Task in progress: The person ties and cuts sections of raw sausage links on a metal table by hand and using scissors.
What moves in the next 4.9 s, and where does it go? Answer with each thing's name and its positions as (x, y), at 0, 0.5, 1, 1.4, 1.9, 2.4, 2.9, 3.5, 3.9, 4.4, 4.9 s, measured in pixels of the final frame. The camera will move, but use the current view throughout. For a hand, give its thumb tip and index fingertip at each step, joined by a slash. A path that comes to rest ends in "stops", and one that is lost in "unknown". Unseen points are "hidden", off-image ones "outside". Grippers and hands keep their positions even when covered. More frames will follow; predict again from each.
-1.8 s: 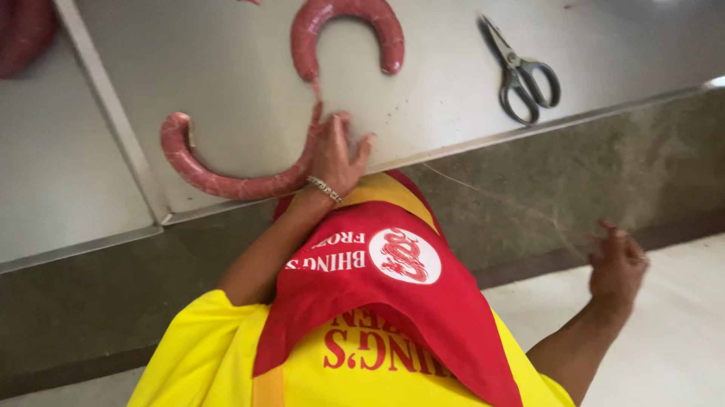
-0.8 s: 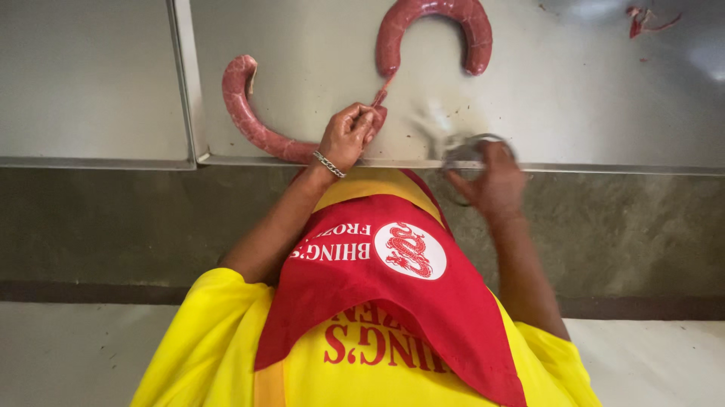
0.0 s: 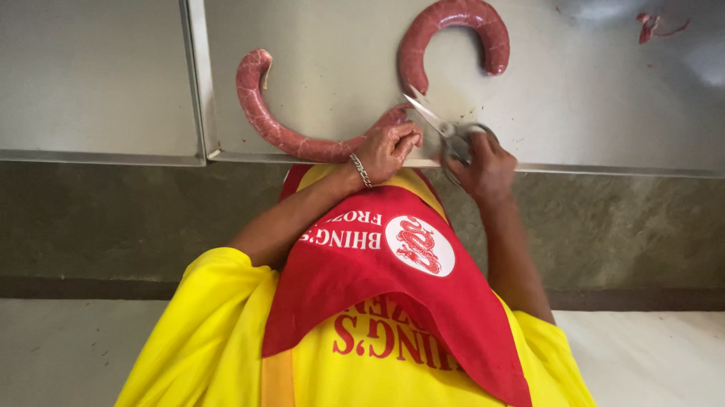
two-link raw sausage: (397, 115) (405, 111) (406, 130) (406, 130) (406, 130) (406, 130) (423, 142) (401, 156) (406, 156) (407, 160) (440, 120)
black-handled scissors: (449, 132) (588, 123) (592, 142) stops
thin white string: hidden hidden hidden (393, 137) (400, 143) (419, 131) (410, 145) hidden hidden hidden (341, 132)
left hand: (415, 132)/(415, 139) (390, 111)/(399, 116) (391, 117)/(403, 116) (365, 111)/(375, 111) (384, 136)/(393, 134) (390, 151)/(394, 147) (329, 100)/(312, 77) (320, 109)/(309, 80) (335, 112)/(334, 107) (342, 110)/(347, 116) (293, 89)/(302, 109)
right hand: (446, 155)/(468, 138) (575, 147)/(585, 153) (411, 156)/(405, 146) (402, 168)/(393, 171) (386, 158)/(375, 132) (441, 113)/(438, 85) (351, 109)/(343, 48) (346, 111)/(325, 97) (352, 109)/(348, 105) (353, 110)/(354, 101) (362, 157)/(370, 139)

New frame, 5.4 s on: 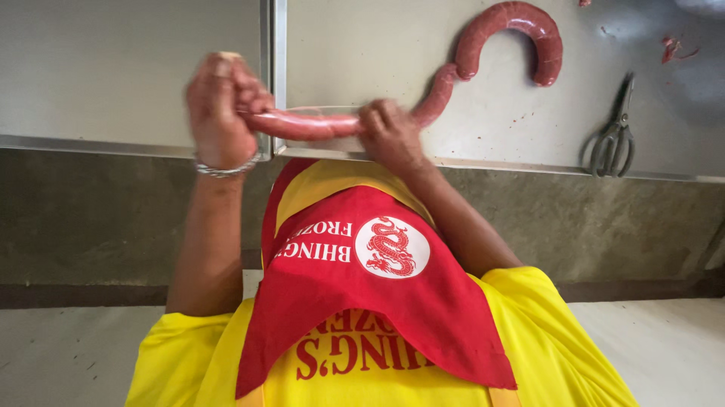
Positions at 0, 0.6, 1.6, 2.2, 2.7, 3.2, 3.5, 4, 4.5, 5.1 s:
two-link raw sausage: (443, 84) (458, 42) (428, 25) (430, 25) (421, 45) (409, 54) (400, 56) (394, 48) (377, 69) (409, 39)
thin white string: (317, 109) (304, 113) (408, 114) stops
left hand: (217, 62)/(234, 84) (256, 69)/(270, 87) (242, 71)/(257, 86) (254, 72)/(267, 89) (303, 91)/(319, 102) (311, 105)/(316, 90) (312, 115)/(298, 96) (292, 127)/(284, 113) (292, 103)/(287, 91) (305, 92)/(317, 106)
right hand: (363, 129)/(365, 119) (402, 98)/(406, 72) (359, 119)/(364, 111) (305, 137)/(324, 124) (330, 96)/(303, 73) (337, 84)/(333, 75) (336, 58)/(335, 56) (329, 48)/(321, 47) (298, 103)/(300, 86) (349, 31)/(348, 21)

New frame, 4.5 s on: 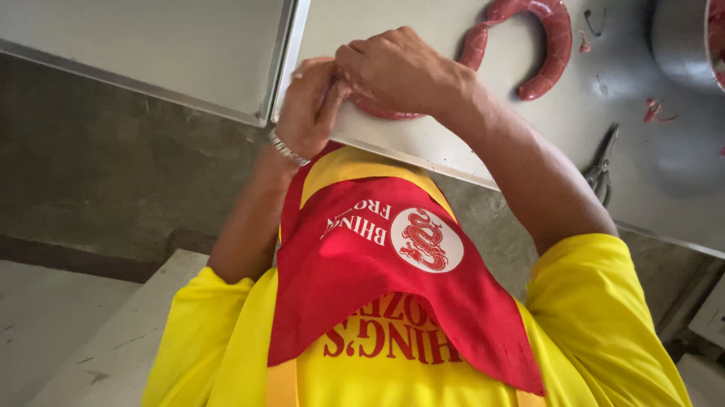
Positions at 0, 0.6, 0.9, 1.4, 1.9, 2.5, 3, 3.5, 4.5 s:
two-link raw sausage: (476, 42) (479, 37) (483, 33) (463, 36) (459, 39) (451, 31) (461, 30) (458, 32) (465, 31)
left hand: (342, 82)/(339, 71) (348, 79)/(356, 94) (355, 84)/(362, 97) (325, 74)/(333, 86) (324, 73)/(333, 86) (322, 76)/(332, 94) (340, 93)/(351, 97) (326, 88)/(331, 94) (325, 89)/(333, 92)
right hand: (348, 83)/(353, 67) (401, 29)/(403, 19) (409, 34)/(413, 24) (399, 114)/(407, 104) (381, 58)/(395, 68) (400, 74)/(396, 37) (358, 83)/(368, 73) (363, 72)/(359, 51) (634, 18)/(608, 15)

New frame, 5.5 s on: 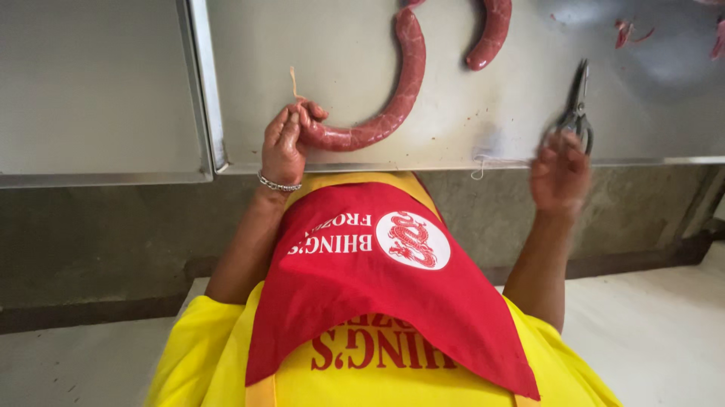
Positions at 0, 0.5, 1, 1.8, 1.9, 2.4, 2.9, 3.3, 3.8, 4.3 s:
two-link raw sausage: (408, 27) (410, 26) (386, 42) (366, 17) (367, 23) (363, 25) (369, 30) (386, 26) (390, 20) (419, 32)
thin white string: (481, 164) hidden hidden (381, 96) (400, 97) (529, 164) (504, 136) (481, 108) (390, 118) (369, 147)
left hand: (297, 112)/(306, 125) (302, 119)/(310, 131) (297, 122)/(309, 126) (313, 111)/(329, 106) (306, 107)/(326, 99) (286, 98)/(295, 110) (294, 106)/(304, 120) (301, 102)/(310, 116) (300, 98)/(306, 113) (316, 115)/(331, 124)
right hand: (561, 146)/(557, 143) (465, 49)/(508, 23) (384, 156)/(346, 115) (416, 87)/(422, 51) (474, 65)/(484, 39) (629, 167)/(630, 159) (352, 141)/(348, 127) (542, 121)/(526, 135) (456, 142)/(459, 156) (422, 175)/(413, 155)

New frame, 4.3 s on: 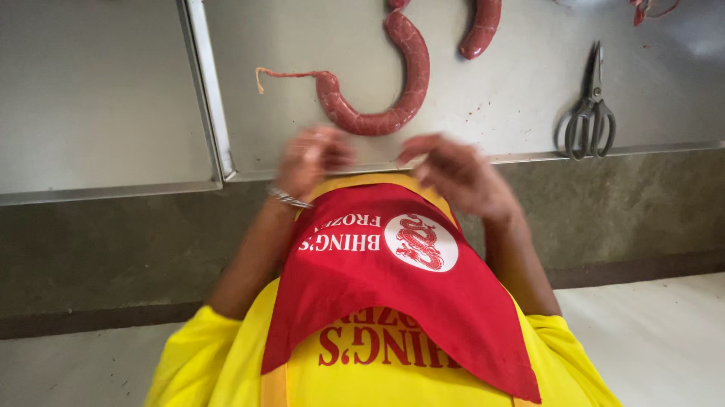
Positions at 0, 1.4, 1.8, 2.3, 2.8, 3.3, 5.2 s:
two-link raw sausage: (401, 29) (381, 23) (374, 6) outside outside (462, 60) hidden
black-handled scissors: (592, 102) (363, 145) (300, 104) (497, 87) (569, 38) outside outside
left hand: (318, 122)/(335, 129) (281, 87)/(279, 90) (285, 86)/(289, 89) (296, 97)/(297, 105) (266, 104)/(266, 105) (260, 108)/(258, 109) unknown
right hand: (421, 167)/(411, 148) (402, 182)/(381, 172) (341, 139)/(334, 145) (487, 105)/(494, 108) (521, 68)/(542, 54) (378, 20)/outside unknown

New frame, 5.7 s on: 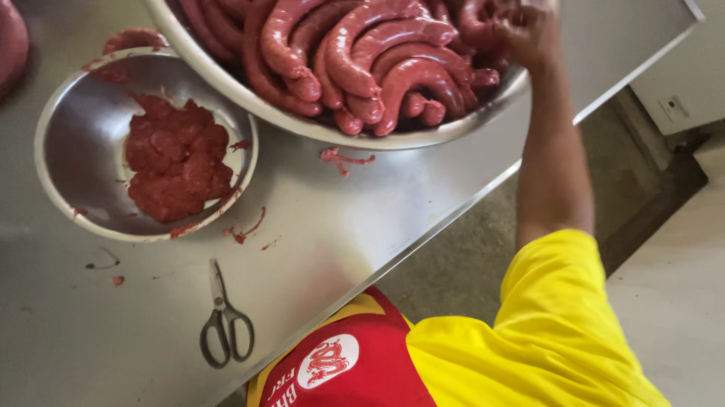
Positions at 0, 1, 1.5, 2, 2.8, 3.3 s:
left hand: (152, 333)/(152, 340) outside (158, 369)/(162, 360) (246, 234)/(235, 207) outside (215, 406)/(211, 401)

